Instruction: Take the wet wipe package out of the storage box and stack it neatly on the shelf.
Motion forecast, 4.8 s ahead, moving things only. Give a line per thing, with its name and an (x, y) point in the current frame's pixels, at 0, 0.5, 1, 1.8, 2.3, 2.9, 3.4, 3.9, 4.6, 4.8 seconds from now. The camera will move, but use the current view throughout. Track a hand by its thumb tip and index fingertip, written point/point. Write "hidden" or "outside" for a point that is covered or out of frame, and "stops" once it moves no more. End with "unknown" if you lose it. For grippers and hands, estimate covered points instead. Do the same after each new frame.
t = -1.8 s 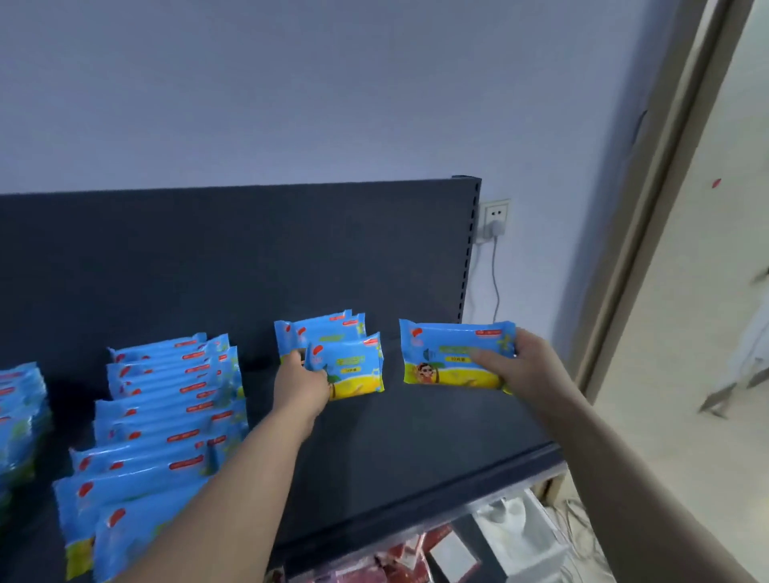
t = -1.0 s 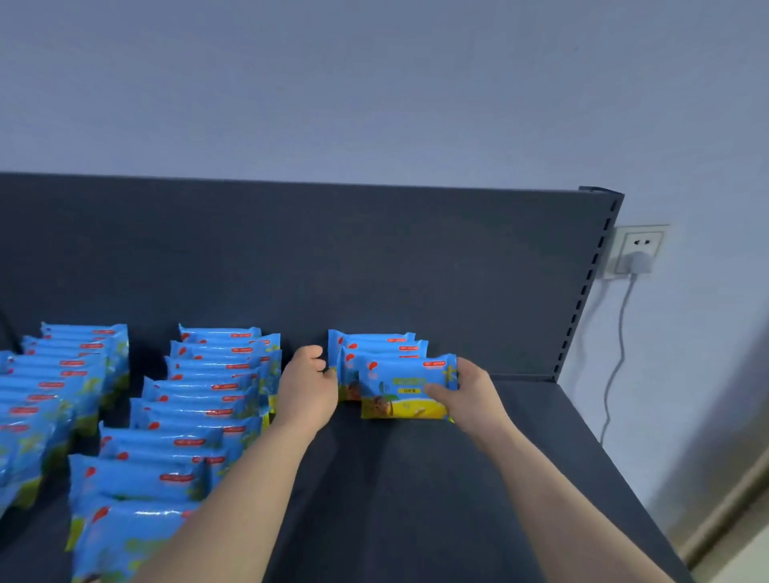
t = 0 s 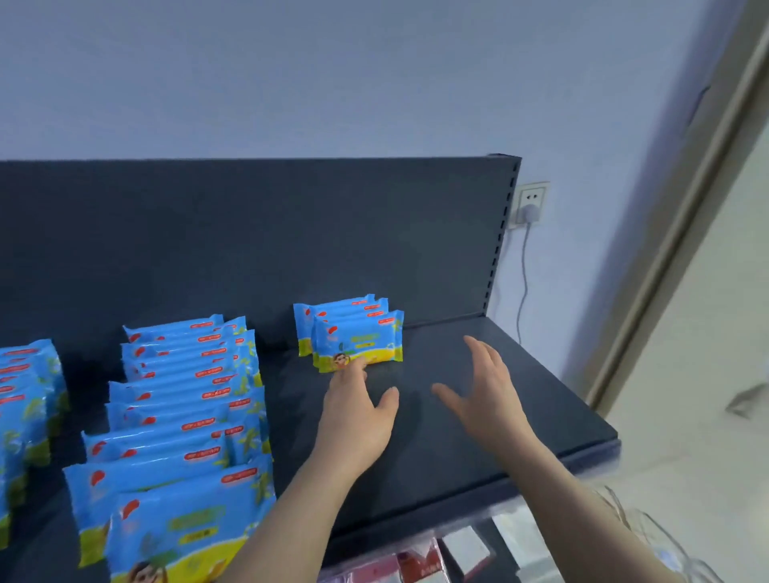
blue and yellow wet wipe pack: hidden hidden hidden outside outside outside hidden outside (361, 391) (372, 365)
blue and yellow wet wipe pack: hidden hidden hidden hidden hidden hidden hidden outside (481, 369) (464, 332)
left hand: (392, 384)/(366, 351) outside unknown
right hand: (434, 382)/(468, 331) outside unknown

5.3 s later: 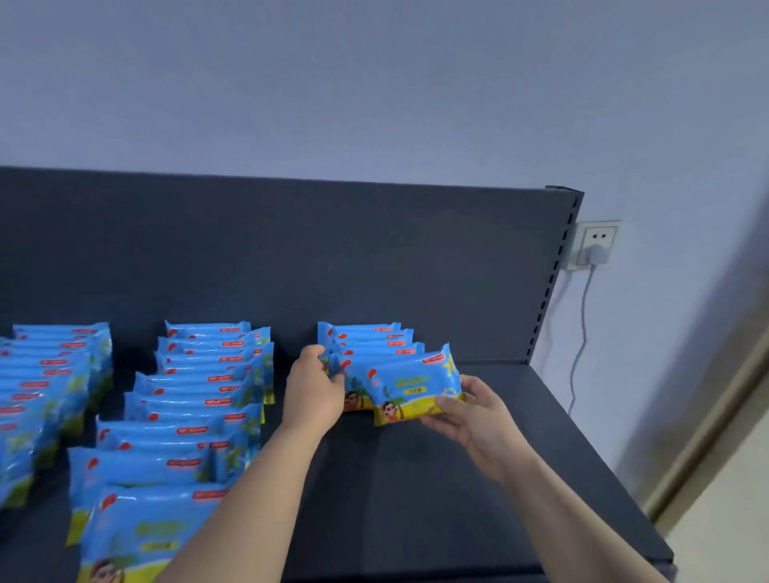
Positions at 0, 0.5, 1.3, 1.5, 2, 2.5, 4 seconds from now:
blue and yellow wet wipe pack: (412, 385) (382, 394) (376, 383) stops
left hand: (341, 373)/(323, 346) (327, 411)/(308, 373) (381, 438)/(362, 392) (399, 460)/(389, 407) outside unknown
right hand: (435, 398)/(439, 387) (406, 407)/(425, 405) (426, 446)/(451, 397) (443, 479)/(478, 426) outside unknown

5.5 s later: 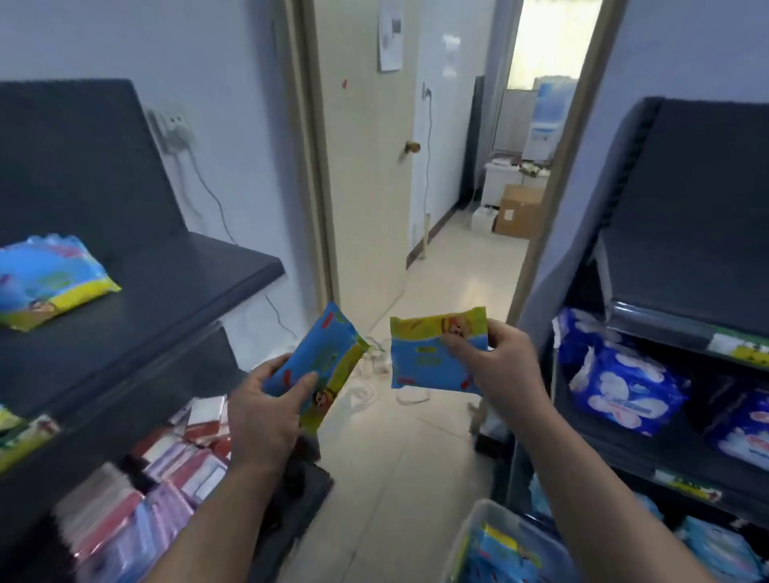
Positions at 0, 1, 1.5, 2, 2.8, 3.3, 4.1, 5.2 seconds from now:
blue and yellow wet wipe pack: (316, 367) (32, 270) (47, 257) (24, 250) (24, 250) (24, 250) hidden hidden
blue and yellow wet wipe pack: (439, 350) (134, 221) (99, 247) (87, 285) (73, 292) (63, 285) stops
left hand: (317, 374)/(302, 357) (35, 303)/(30, 293) (45, 298)/(20, 296) (22, 318)/outside (46, 308)/outside (116, 300)/(95, 284) (415, 489)/(409, 456) (511, 563)/(513, 543)
right hand: (444, 335)/(449, 335) (149, 224)/(146, 210) (95, 240)/(90, 224) (75, 287)/(35, 263) (101, 295)/(94, 238) (163, 308)/(177, 260) (518, 542)/(538, 512) outside

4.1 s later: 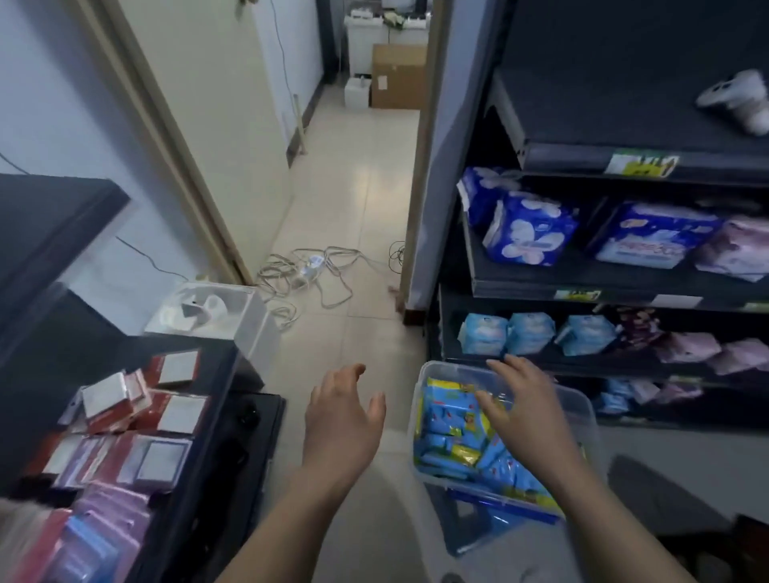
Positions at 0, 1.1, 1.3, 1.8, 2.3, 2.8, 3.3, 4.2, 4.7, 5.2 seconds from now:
blue and yellow wet wipe pack: (447, 397) (462, 390) (464, 392) (465, 382) (442, 374) (439, 353) (224, 360) outside outside outside
blue and yellow wet wipe pack: hidden (489, 391) (489, 391) (489, 391) (468, 387) (506, 350) (373, 268) outside outside outside
left hand: (379, 388)/(363, 360) (458, 399)/(455, 384) (466, 407)/(459, 382) (461, 383)/(454, 376) (429, 377)/(426, 375) (411, 357)/(414, 351) (192, 366)/(149, 361) outside outside outside
right hand: (478, 391)/(488, 361) (515, 421)/(512, 411) (506, 421)/(505, 411) (487, 416)/(486, 409) (459, 411)/(473, 412) (492, 354)/(500, 357) (373, 274)/(379, 248) outside outside outside

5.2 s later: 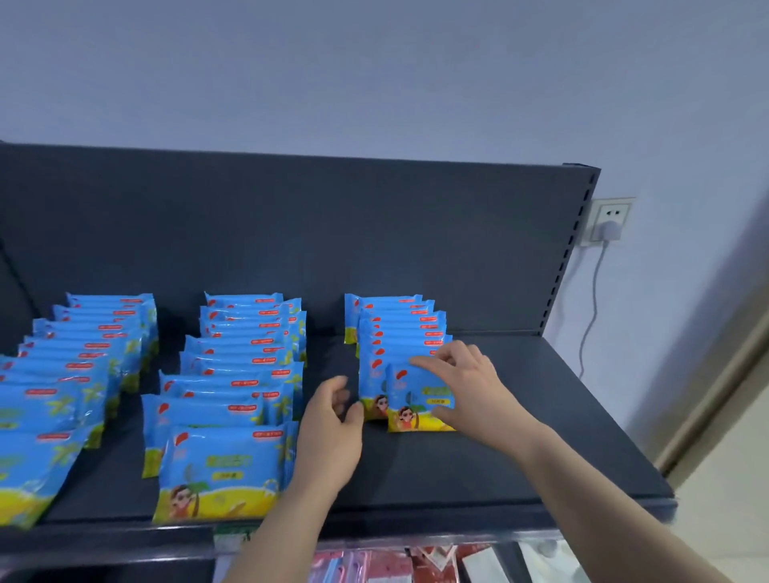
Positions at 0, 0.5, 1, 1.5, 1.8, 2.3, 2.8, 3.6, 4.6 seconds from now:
left hand: (357, 400)/(345, 371) (367, 404)/(356, 368) (398, 486)/(402, 427) outside unknown
right hand: (434, 401)/(412, 354) (434, 405)/(430, 352) (471, 531)/(497, 472) unknown

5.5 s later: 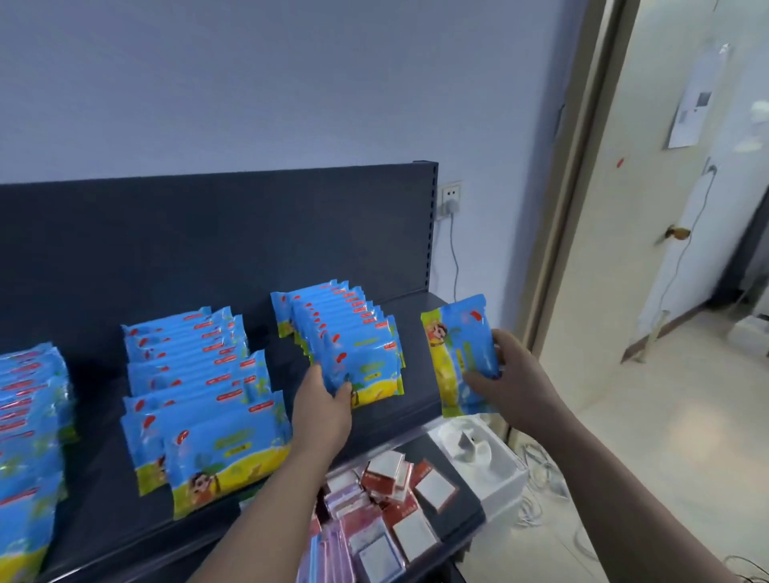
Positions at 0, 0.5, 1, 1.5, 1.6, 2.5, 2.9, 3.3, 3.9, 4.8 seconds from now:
blue and yellow wet wipe pack: (363, 375) (363, 354) (370, 333) (370, 333) (370, 333) hidden hidden hidden hidden hidden
blue and yellow wet wipe pack: (460, 356) (413, 341) (376, 368) (381, 371) (381, 371) (381, 371) hidden hidden hidden hidden
left hand: (345, 379)/(338, 372) (345, 368)/(325, 355) (326, 377)/(306, 355) (351, 373)/(326, 351) (354, 373)/(327, 350) outside/(550, 576) outside outside outside outside
right hand: (465, 373)/(473, 348) (427, 350)/(419, 336) (386, 363)/(377, 334) (404, 375)/(399, 314) (406, 375)/(405, 314) outside unknown

